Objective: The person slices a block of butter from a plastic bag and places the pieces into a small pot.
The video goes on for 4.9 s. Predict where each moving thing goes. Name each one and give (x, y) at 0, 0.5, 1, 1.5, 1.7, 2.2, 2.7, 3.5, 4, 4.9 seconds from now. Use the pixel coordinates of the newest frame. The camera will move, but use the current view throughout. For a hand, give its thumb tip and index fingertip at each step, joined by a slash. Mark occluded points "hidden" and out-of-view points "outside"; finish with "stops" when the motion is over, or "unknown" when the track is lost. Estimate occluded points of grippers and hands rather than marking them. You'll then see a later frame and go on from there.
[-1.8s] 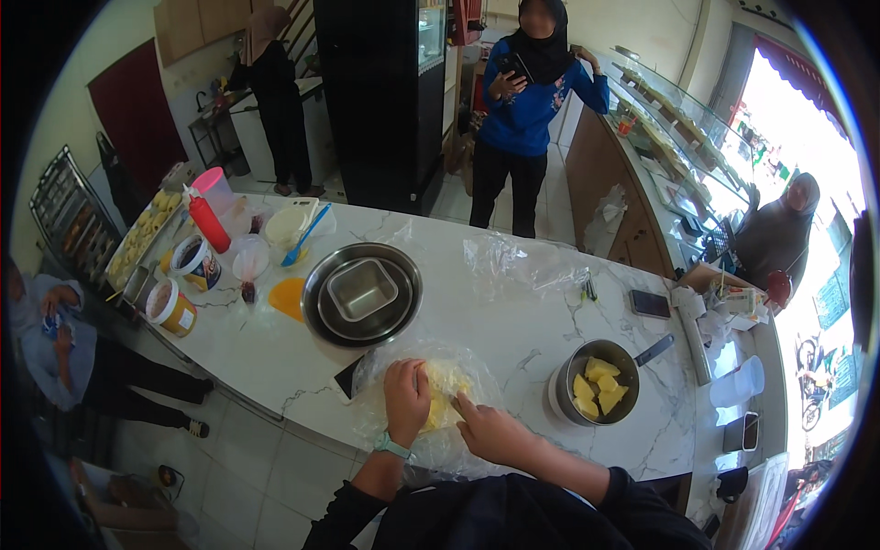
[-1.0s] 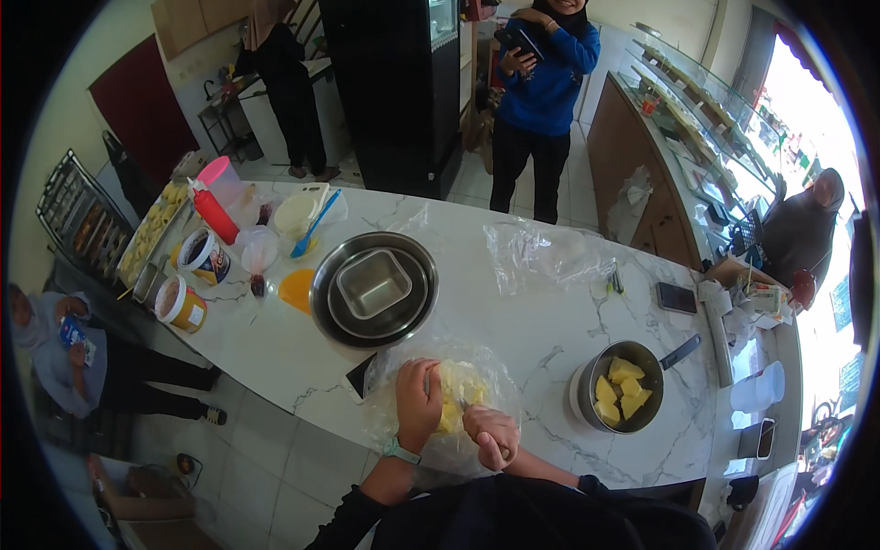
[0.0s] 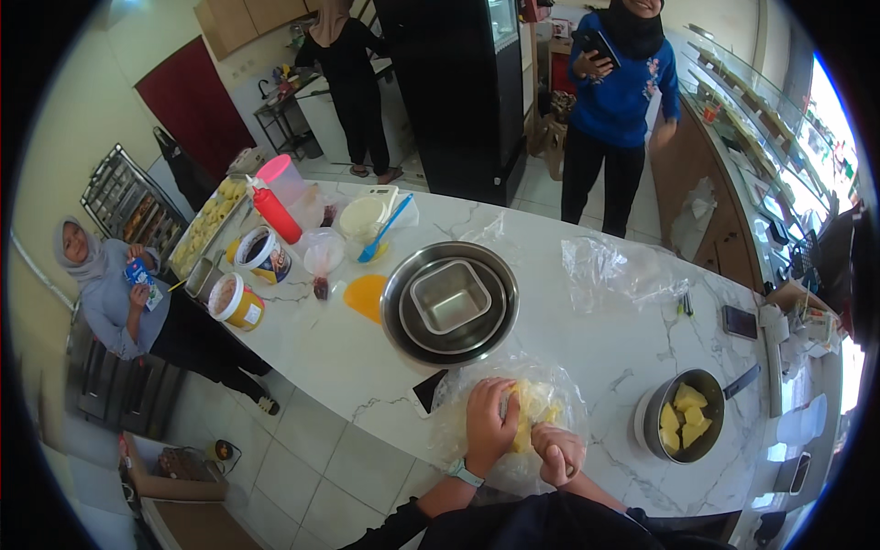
knife with olive-green handle: (535, 429) (526, 419) (527, 421) (530, 427) (535, 433) (553, 454) (590, 439) (575, 438) (563, 443) (560, 444)
butter block in clear plastic bag: (529, 414) (525, 410) (531, 412) (528, 412) (528, 411) (507, 411) (498, 406) (511, 450) stops
left hand: (516, 394)/(513, 381) (511, 394)/(517, 375) (510, 393)/(520, 375) (509, 389)/(519, 373) (507, 387)/(518, 373) (498, 372)/(499, 367) (500, 353)/(496, 359) (548, 391)/(553, 380) (539, 390)/(543, 379) (542, 395)/(546, 382)
right hand: (551, 443)/(544, 453) (544, 427)/(536, 441) (538, 433)/(533, 442) (541, 446)/(534, 454) (554, 457)/(546, 465) (557, 467)/(558, 459) (586, 450)/(589, 438) (579, 444)/(581, 435) (566, 450)/(569, 440) (570, 464)/(574, 443)

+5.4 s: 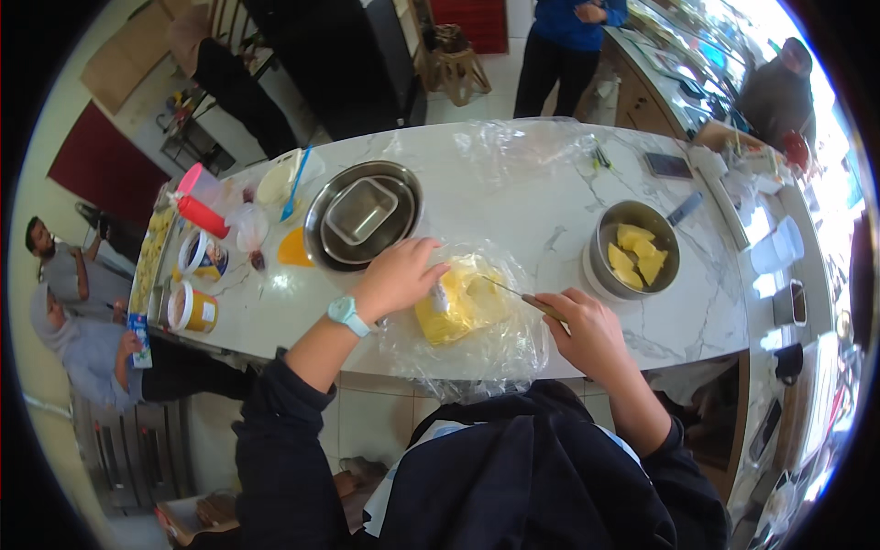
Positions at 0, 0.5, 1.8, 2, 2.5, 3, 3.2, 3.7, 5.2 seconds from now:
knife with olive-green handle: (525, 297) (511, 276) (520, 298) (510, 290) (521, 291) (532, 293) (528, 294) (539, 319) (618, 341)
butter block in clear plastic bag: (458, 301) (470, 301) (474, 294) (474, 296) (472, 300) (476, 297) (472, 301) (466, 303) (464, 297)
oblong slice of butter: hidden hidden hidden hidden hidden (483, 293) (483, 293) (485, 294) (526, 305)
left hand: (447, 265)/(438, 247) (447, 268)/(440, 265) (443, 278)/(445, 259) (445, 278)/(447, 260) (451, 277)/(454, 259) (455, 278)/(459, 259) (457, 276)/(459, 259) (473, 271)/(463, 265) (480, 285)/(483, 272)
right hand: (553, 316)/(543, 299) (546, 296)/(522, 280) (554, 312)/(544, 304) (549, 310)/(543, 305) (516, 294)/(515, 286) (557, 299)/(556, 294) (548, 301)/(549, 294) (566, 326)/(561, 321) (651, 343)/(637, 331)

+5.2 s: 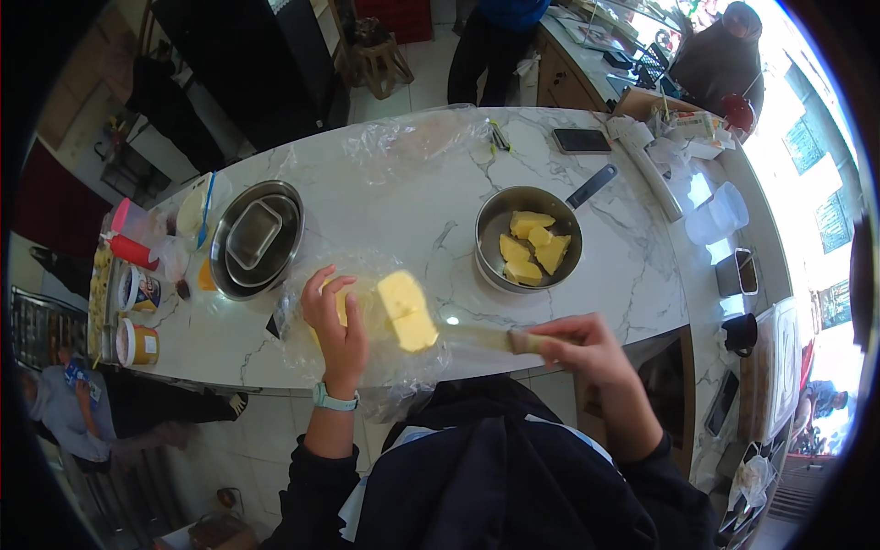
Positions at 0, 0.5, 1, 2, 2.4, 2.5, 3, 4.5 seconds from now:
knife with olive-green handle: (506, 341) (581, 261) (588, 269) (586, 266) (609, 262) (618, 266) (643, 259) (666, 206)
oblong slice of butter: (407, 311) (530, 238) (539, 240) (543, 239) (522, 239) stops
left hand: (359, 296)/(361, 283) (542, 257)/(552, 236) (545, 251)/(550, 246) (551, 252)/(553, 245) (530, 247)/(537, 217) (524, 244)/(524, 210) (539, 244)/(530, 217) (483, 207)/(499, 220)
right hand: (544, 341)/(530, 328) (620, 289)/(605, 266) (627, 297)/(607, 272) (626, 298)/(606, 272) (641, 297)/(634, 277) (647, 300)/(644, 280) (663, 296)/(667, 276) (672, 247)/(676, 232)

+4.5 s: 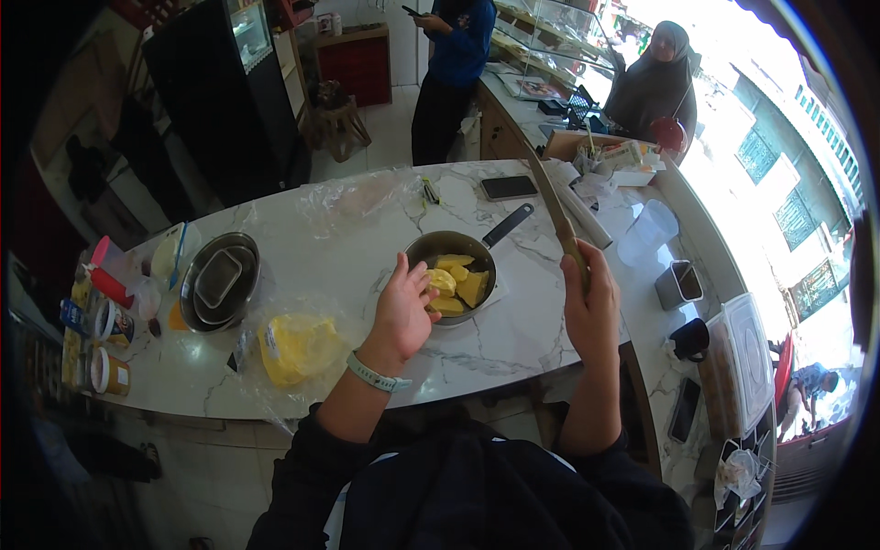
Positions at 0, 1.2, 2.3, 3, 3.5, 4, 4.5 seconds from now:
knife with olive-green handle: (561, 224) (664, 301) (331, 320) (310, 337) (322, 327) (309, 354) (314, 359)
butter block in clear plastic bag: (298, 348) (298, 348) (294, 339) (270, 346) (294, 348) stops
left hand: (401, 248)/(425, 262) (355, 300)/(383, 300) (296, 340)/(293, 351) (270, 351)/(275, 367) (314, 383)/(283, 310) (330, 376)/(274, 324) (332, 373)/(275, 328)
right hand: (571, 259)/(577, 246) (639, 335)/(634, 310) (347, 325)/(355, 318) (325, 342)/(334, 338) (323, 326)/(344, 331) (314, 352)/(339, 354) (316, 366)/(343, 374)

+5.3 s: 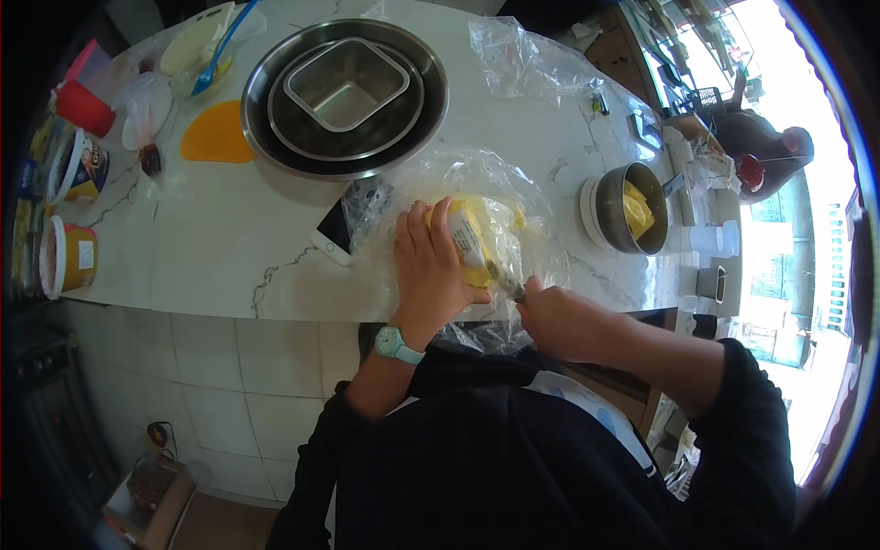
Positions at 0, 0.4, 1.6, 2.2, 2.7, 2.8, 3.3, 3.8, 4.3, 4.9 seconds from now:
knife with olive-green handle: (507, 282) (504, 301) (454, 279) (472, 274) (488, 269) (494, 271) (555, 245) (547, 233) (560, 222) (617, 256)
butter block in clear plastic bag: (474, 239) (487, 242) (532, 243) (512, 232) (508, 242) (511, 243) (570, 259) (546, 242) (544, 248) (544, 248)
thick chunk of butter: hidden hidden hidden hidden hidden hidden hidden (467, 239) (472, 217) (480, 257)
left hand: (483, 286)/(448, 195) (482, 291)/(453, 200) (452, 271)/(443, 185) (479, 266)/(472, 204) (449, 268)/(432, 206) (449, 265)/(432, 203) (483, 273)/(482, 213) (436, 240)/(444, 224) (478, 229)/(447, 206) (482, 275)/(473, 245)
right hand: (524, 312)/(537, 300) (506, 326)/(506, 299) (459, 305)/(461, 292) (473, 304)/(480, 299) (498, 289)/(506, 288) (507, 289)/(515, 284) (576, 268)/(580, 259) (571, 244)/(571, 238) (580, 241)/(582, 234) (636, 279)/(629, 258)

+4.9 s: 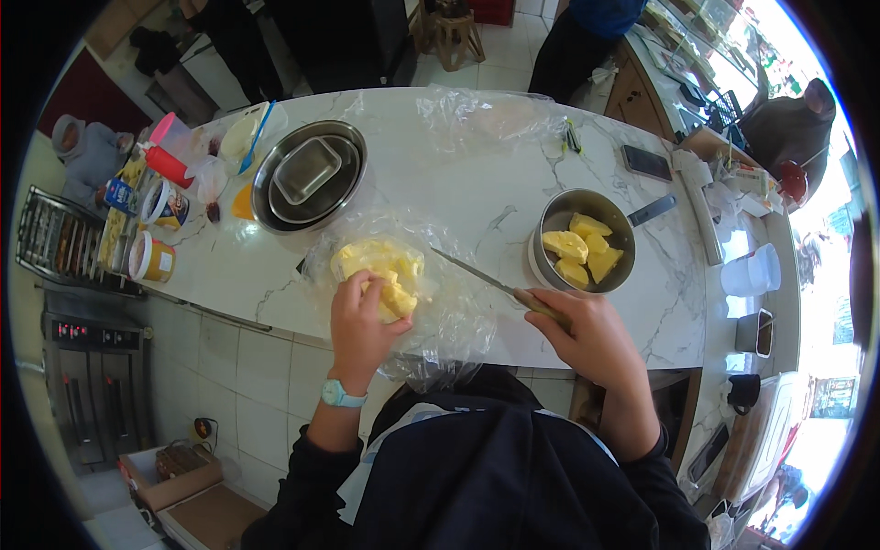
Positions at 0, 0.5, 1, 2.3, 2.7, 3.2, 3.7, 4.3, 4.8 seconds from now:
knife with olive-green handle: (509, 290) (636, 266) (624, 274) (673, 291) (669, 273) (668, 247) (472, 308) (426, 245) (427, 259)
butter block in clear plastic bag: (374, 268) (374, 268) (374, 268) (374, 268) (374, 268) (374, 268) (392, 278) (387, 282) (388, 287)
thick chunk of butter: (396, 296) (483, 271) (504, 267) (575, 235) (577, 235) (579, 235) (571, 233) stops
left hand: (402, 312)/(384, 284) (480, 253)/(468, 223) (502, 283)/(497, 246) (507, 310)/(506, 302) (593, 236)/(594, 223) (589, 255)/(583, 247) (388, 274)/(385, 247) (384, 251)/(379, 243) (381, 255)/(379, 246)
right hand: (536, 315)/(535, 293) (646, 309)/(650, 289) (636, 310)/(639, 290) (672, 320)/(676, 303) (673, 308)/(677, 292) (668, 285)/(673, 267) (507, 324)/(499, 300) (456, 260)/(452, 254) (460, 263)/(451, 258)

